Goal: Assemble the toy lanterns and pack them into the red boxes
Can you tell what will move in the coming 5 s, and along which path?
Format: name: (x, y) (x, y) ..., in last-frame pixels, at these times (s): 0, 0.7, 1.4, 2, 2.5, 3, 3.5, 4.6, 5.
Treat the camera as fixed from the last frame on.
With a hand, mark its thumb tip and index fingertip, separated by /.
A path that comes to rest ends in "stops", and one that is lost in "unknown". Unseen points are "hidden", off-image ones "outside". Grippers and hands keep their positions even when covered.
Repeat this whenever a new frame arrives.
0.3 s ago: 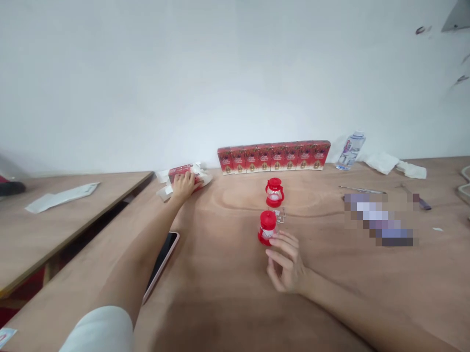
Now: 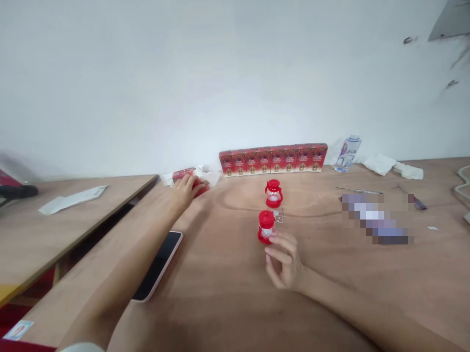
red cardboard lantern box: (195, 185) (251, 190) (257, 190) (260, 193) (259, 198) (265, 187) (254, 183) (253, 194) (248, 205)
left hand: (204, 185)/(198, 181) (270, 208)/(258, 163) (266, 198)/(278, 191) (274, 220)/(270, 182) (274, 217)/(270, 202) (261, 200)/(260, 193) (257, 192)/(252, 177) (257, 200)/(249, 182) (268, 208)/(263, 193)
right hand: (272, 257)/(265, 252) (277, 181)/(274, 164) (289, 177)/(297, 181) (286, 193)/(260, 184) (277, 193)/(269, 174) (291, 181)/(299, 189) (270, 194)/(275, 171) (281, 177)/(275, 191) (263, 199)/(262, 184)

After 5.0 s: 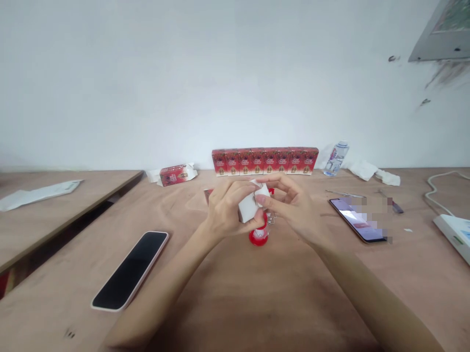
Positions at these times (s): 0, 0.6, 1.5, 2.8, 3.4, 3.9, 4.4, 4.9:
red toy lantern: (259, 232) (259, 232) (259, 232) (256, 242) (287, 170) (282, 183) (270, 189) (265, 194)
red cardboard lantern box: (246, 202) (246, 203) (251, 198) (231, 192) (259, 215) (261, 208) (264, 204) (265, 206)
left hand: (263, 209)/(260, 192) (268, 216)/(264, 207) (268, 241)/(264, 194) (234, 204)/(232, 165) (263, 231)/(261, 185) (266, 224)/(256, 183) (270, 219)/(250, 169) (262, 222)/(256, 166)
right hand: (259, 199)/(258, 183) (258, 201)/(262, 184) (260, 212)/(257, 174) (269, 251)/(250, 207) (305, 158)/(288, 162) (271, 189)/(285, 166) (270, 187)/(275, 171) (292, 179)/(301, 145)

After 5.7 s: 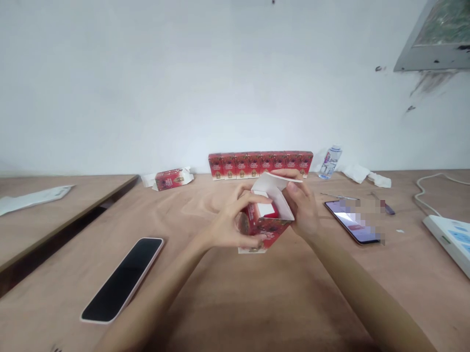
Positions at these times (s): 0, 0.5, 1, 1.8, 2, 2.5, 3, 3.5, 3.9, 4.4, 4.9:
red toy lantern: hidden hidden hidden (262, 199) (262, 199) (262, 199) (262, 199) (262, 199) (264, 199) (266, 211) (254, 218)
red cardboard lantern box: (264, 220) (261, 224) (256, 215) (330, 164) (332, 167) (317, 167) (298, 164) stops
row of red boxes: (261, 164) (261, 164) (261, 164) (261, 164) (261, 164) (256, 160) (239, 162) (241, 162) (242, 166) stops
left hand: (262, 238)/(272, 205) (260, 239)/(274, 207) (262, 226)/(242, 181) (217, 187)/(211, 177) (216, 190)/(209, 183) (219, 175)/(209, 167) (206, 168)/(196, 166) (203, 173)/(198, 170) (243, 209)/(241, 203) (265, 229)/(256, 201) (254, 222)/(252, 208)
right hand: (287, 184)/(274, 172) (277, 187)/(263, 178) (272, 206)/(254, 193) (319, 171)/(350, 147) (323, 172)/(343, 154) (310, 169)/(318, 163) (291, 170)/(301, 161) (290, 172)/(302, 163) (260, 206)/(269, 188) (269, 210)/(267, 204) (271, 210)/(258, 214)

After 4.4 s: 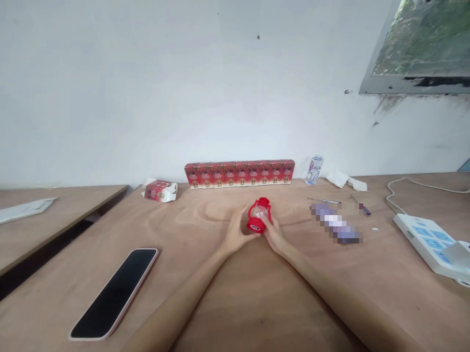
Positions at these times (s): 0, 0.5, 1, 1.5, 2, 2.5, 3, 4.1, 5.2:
red toy lantern: (258, 216) (247, 223) (239, 217) (241, 219) (248, 227) (247, 227) (242, 217) (235, 214) (249, 224)
left hand: (258, 233)/(248, 207) (248, 227)/(245, 213) (242, 223)/(238, 209) (244, 225)/(240, 211) (250, 230)/(246, 217) (250, 231)/(246, 218) (243, 223)/(239, 210) (237, 217)/(243, 214) (251, 228)/(248, 215)
right hand: (261, 215)/(259, 210) (262, 215)/(250, 220) (257, 229)/(254, 229) (258, 225)/(257, 227) (256, 231)/(252, 227) (256, 229)/(250, 231) (261, 230)/(258, 229) (258, 227)/(257, 231) (257, 231)/(256, 235)

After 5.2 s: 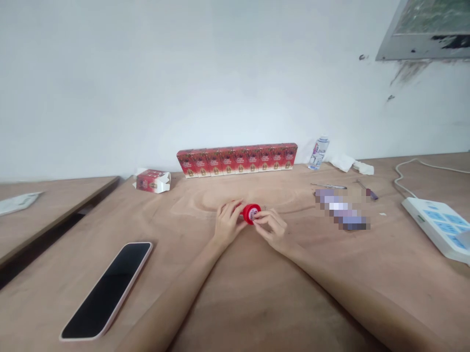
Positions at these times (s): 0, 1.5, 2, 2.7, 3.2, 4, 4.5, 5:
red toy lantern: (248, 214) (233, 201) (242, 209) (237, 204) (242, 208) (249, 214) (250, 215) (246, 212)
left hand: (251, 218)/(247, 205) (233, 207)/(228, 194) (244, 213)/(241, 201) (239, 209)/(234, 198) (242, 212)/(239, 201) (251, 219)/(249, 206) (251, 219)/(249, 206) (247, 217)/(251, 207)
right hand: (258, 222)/(256, 226) (245, 215)/(242, 212) (250, 212)/(252, 213) (265, 210)/(263, 210) (261, 215)/(258, 216) (258, 219)/(254, 220) (260, 218)/(255, 219) (257, 215)/(261, 214)

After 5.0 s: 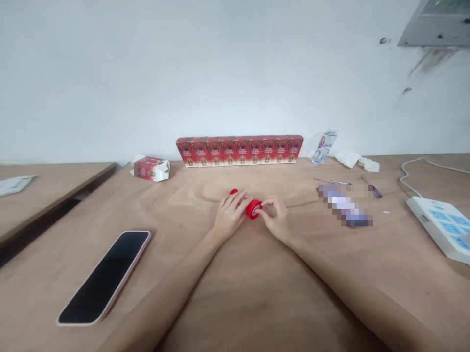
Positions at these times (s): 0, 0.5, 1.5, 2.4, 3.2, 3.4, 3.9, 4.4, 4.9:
left hand: (247, 209)/(252, 200) (247, 210)/(251, 200) (245, 207)/(238, 196) (249, 211)/(245, 196) (251, 213)/(249, 200) (252, 213)/(249, 200) (251, 213)/(249, 200) (250, 213)/(249, 200) (247, 210)/(244, 197)
right hand: (258, 207)/(262, 207) (255, 209)/(259, 212) (261, 202)/(259, 204) (263, 212)/(258, 213) (262, 214)/(254, 214) (262, 214)/(253, 214) (260, 214)/(252, 212) (261, 214)/(251, 210) (260, 214)/(251, 204)

